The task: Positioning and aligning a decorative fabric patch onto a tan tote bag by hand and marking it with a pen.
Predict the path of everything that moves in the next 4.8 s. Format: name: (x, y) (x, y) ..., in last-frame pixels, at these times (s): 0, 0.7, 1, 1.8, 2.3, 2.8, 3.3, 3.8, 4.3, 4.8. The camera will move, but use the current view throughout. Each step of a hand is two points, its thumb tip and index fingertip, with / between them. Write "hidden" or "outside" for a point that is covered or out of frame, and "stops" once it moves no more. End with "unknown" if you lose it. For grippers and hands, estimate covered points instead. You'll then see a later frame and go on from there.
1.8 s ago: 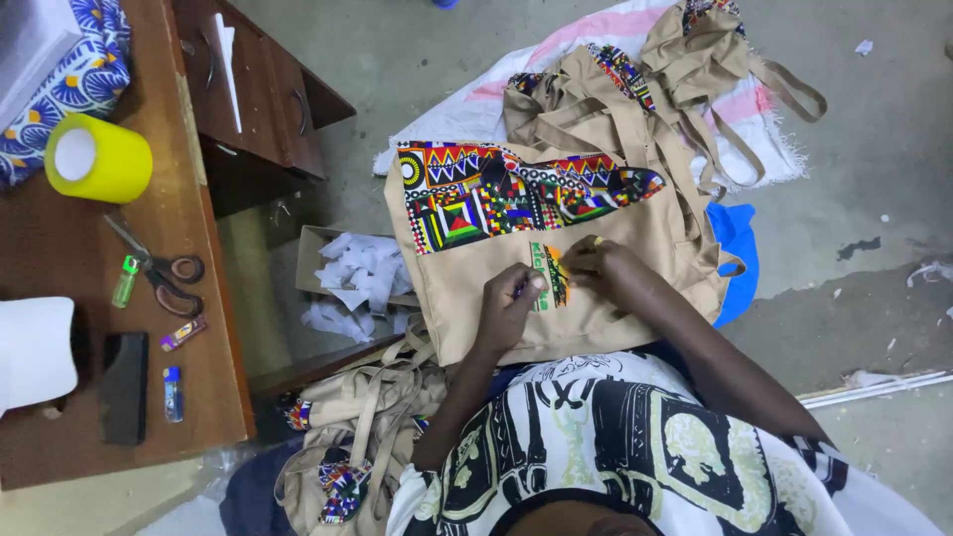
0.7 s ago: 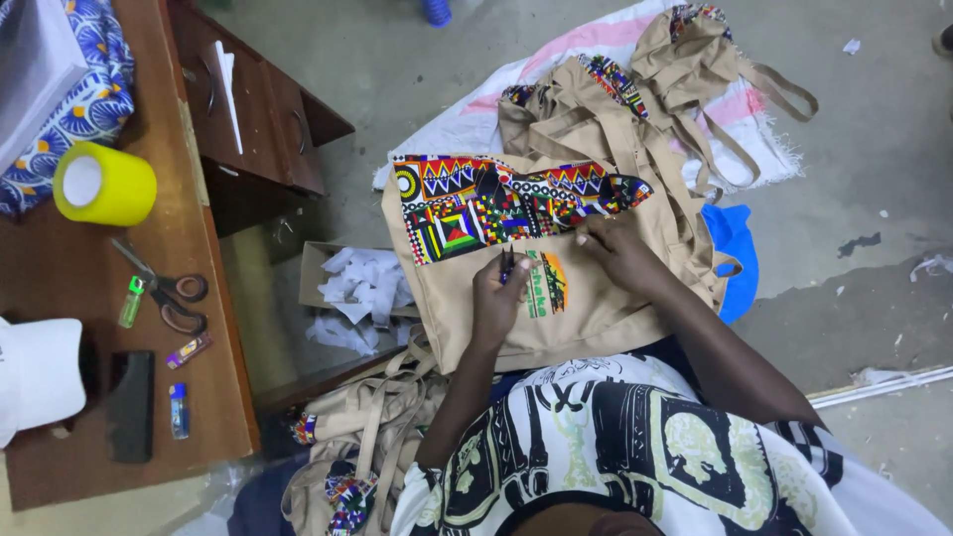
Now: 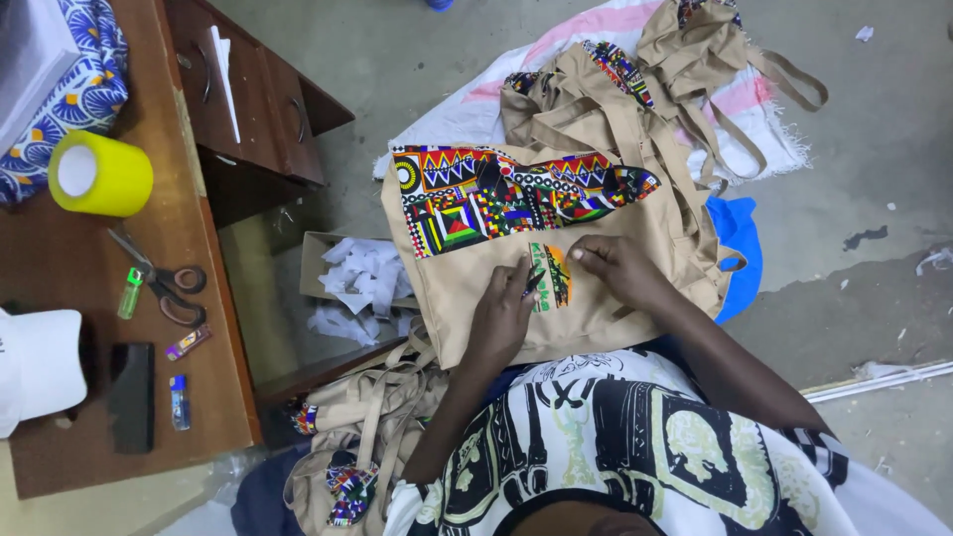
small dark blue pen-like tool: (530, 283) (520, 286) (534, 298) (498, 290) (537, 310) (515, 308) (520, 315) (506, 303) hidden hidden
left hand: (534, 294)/(527, 255) (527, 293)/(521, 265) (538, 308)/(537, 284) (506, 296)/(502, 278) (535, 322)/(539, 304) (529, 314)/(531, 288) (538, 314)/(544, 293) (524, 294)/(530, 274) (551, 308)/(538, 278) (562, 306)/(549, 272)
right hand: (575, 252)/(578, 270) (551, 289)/(556, 289) (562, 279)/(566, 280) (551, 308)/(549, 298) (566, 287)/(569, 301) (648, 293)/(643, 299) (589, 273)/(595, 246) (621, 275)/(604, 273) (585, 278)/(581, 254) (593, 280)/(586, 259)

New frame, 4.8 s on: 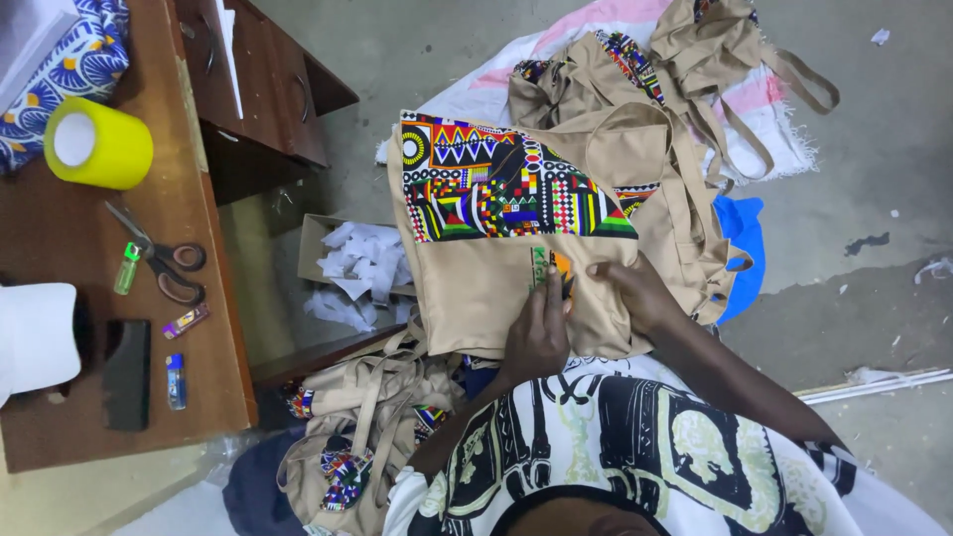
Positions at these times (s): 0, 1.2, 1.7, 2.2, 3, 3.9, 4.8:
left hand: (569, 300)/(557, 266) (560, 306)/(541, 282) (551, 301)/(536, 283) (550, 294)/(538, 281) (545, 294)/(534, 282) stops
right hand: (598, 275)/(591, 254) (610, 279)/(594, 258) (614, 279)/(592, 266) (608, 286)/(593, 268) (617, 282)/(599, 270) (625, 277)/(603, 273) (622, 273)/(598, 273)

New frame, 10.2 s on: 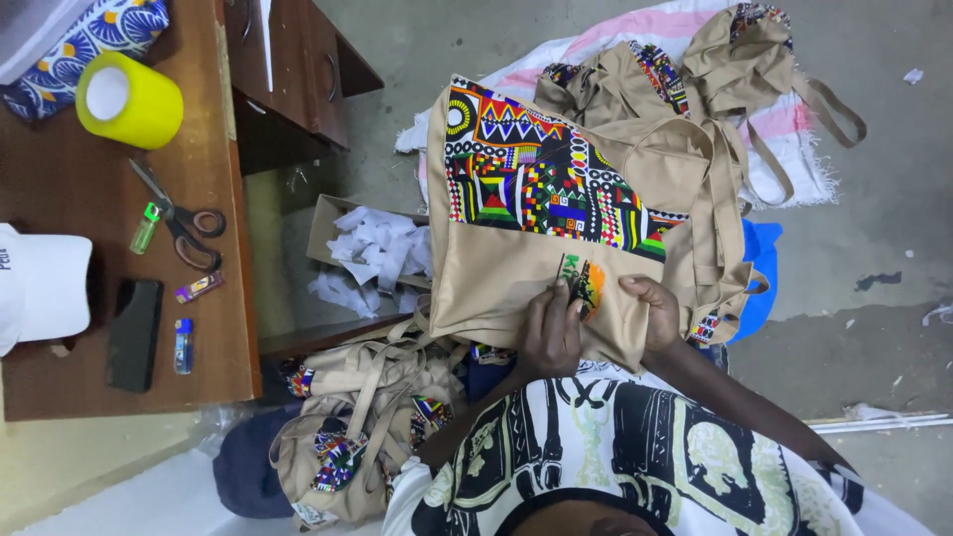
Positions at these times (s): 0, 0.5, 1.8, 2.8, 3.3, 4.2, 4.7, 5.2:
small dark blue pen-like tool: (573, 293) (575, 294) (574, 291) (558, 289) (530, 290) (531, 287) (531, 286) (550, 294)
left hand: (576, 292)/(564, 279) (579, 296)/(566, 282) (575, 295)/(559, 279) (565, 294)/(556, 269) (542, 292)/(552, 269) (544, 282)/(548, 266) (541, 280)/(548, 261) (562, 297)/(552, 273)

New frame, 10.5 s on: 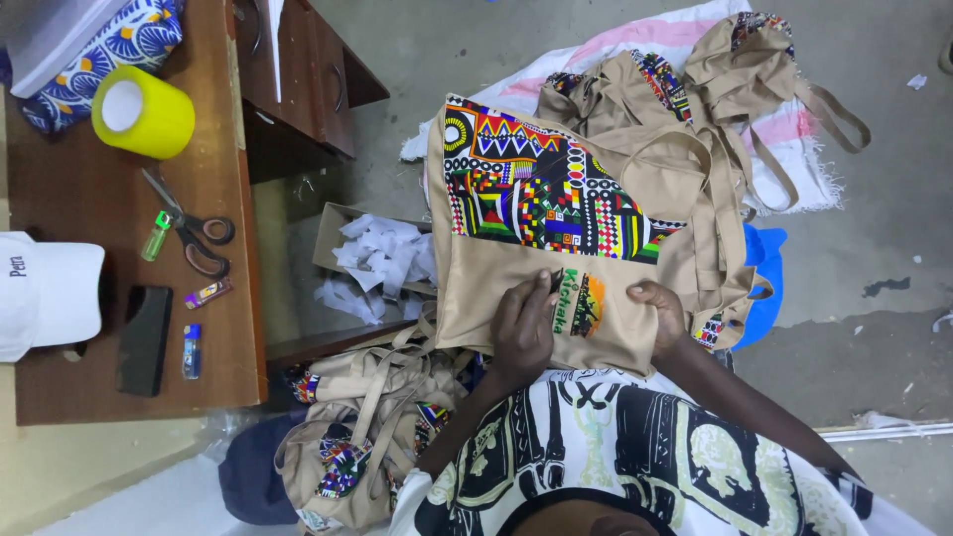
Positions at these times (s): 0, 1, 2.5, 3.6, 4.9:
small dark blue pen-like tool: (549, 287) (533, 285) (542, 293) (524, 285) (567, 272)
left hand: (559, 290)/(552, 270) (547, 291)/(564, 275) (562, 294)/(557, 272) (533, 282)/(527, 256) (577, 282)/(582, 246)
right hand: (641, 291)/(611, 284) (639, 306)/(615, 279) (638, 307)/(622, 276) (626, 278)/(611, 269) (636, 277)/(628, 260)

